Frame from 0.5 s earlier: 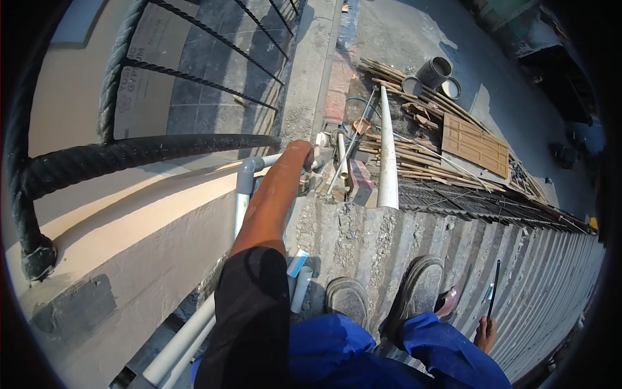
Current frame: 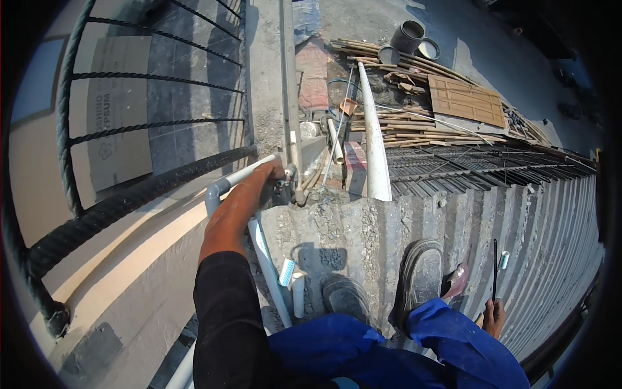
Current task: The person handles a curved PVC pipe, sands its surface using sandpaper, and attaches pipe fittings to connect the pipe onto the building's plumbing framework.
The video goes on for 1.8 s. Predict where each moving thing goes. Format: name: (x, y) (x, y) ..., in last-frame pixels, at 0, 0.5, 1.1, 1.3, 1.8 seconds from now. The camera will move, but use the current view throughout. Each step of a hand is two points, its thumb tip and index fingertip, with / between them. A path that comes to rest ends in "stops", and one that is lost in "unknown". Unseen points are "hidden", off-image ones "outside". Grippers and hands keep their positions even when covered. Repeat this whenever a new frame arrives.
left hand: (289, 180)/(275, 179) (289, 182)/(278, 177) (281, 174)/(265, 174) stops

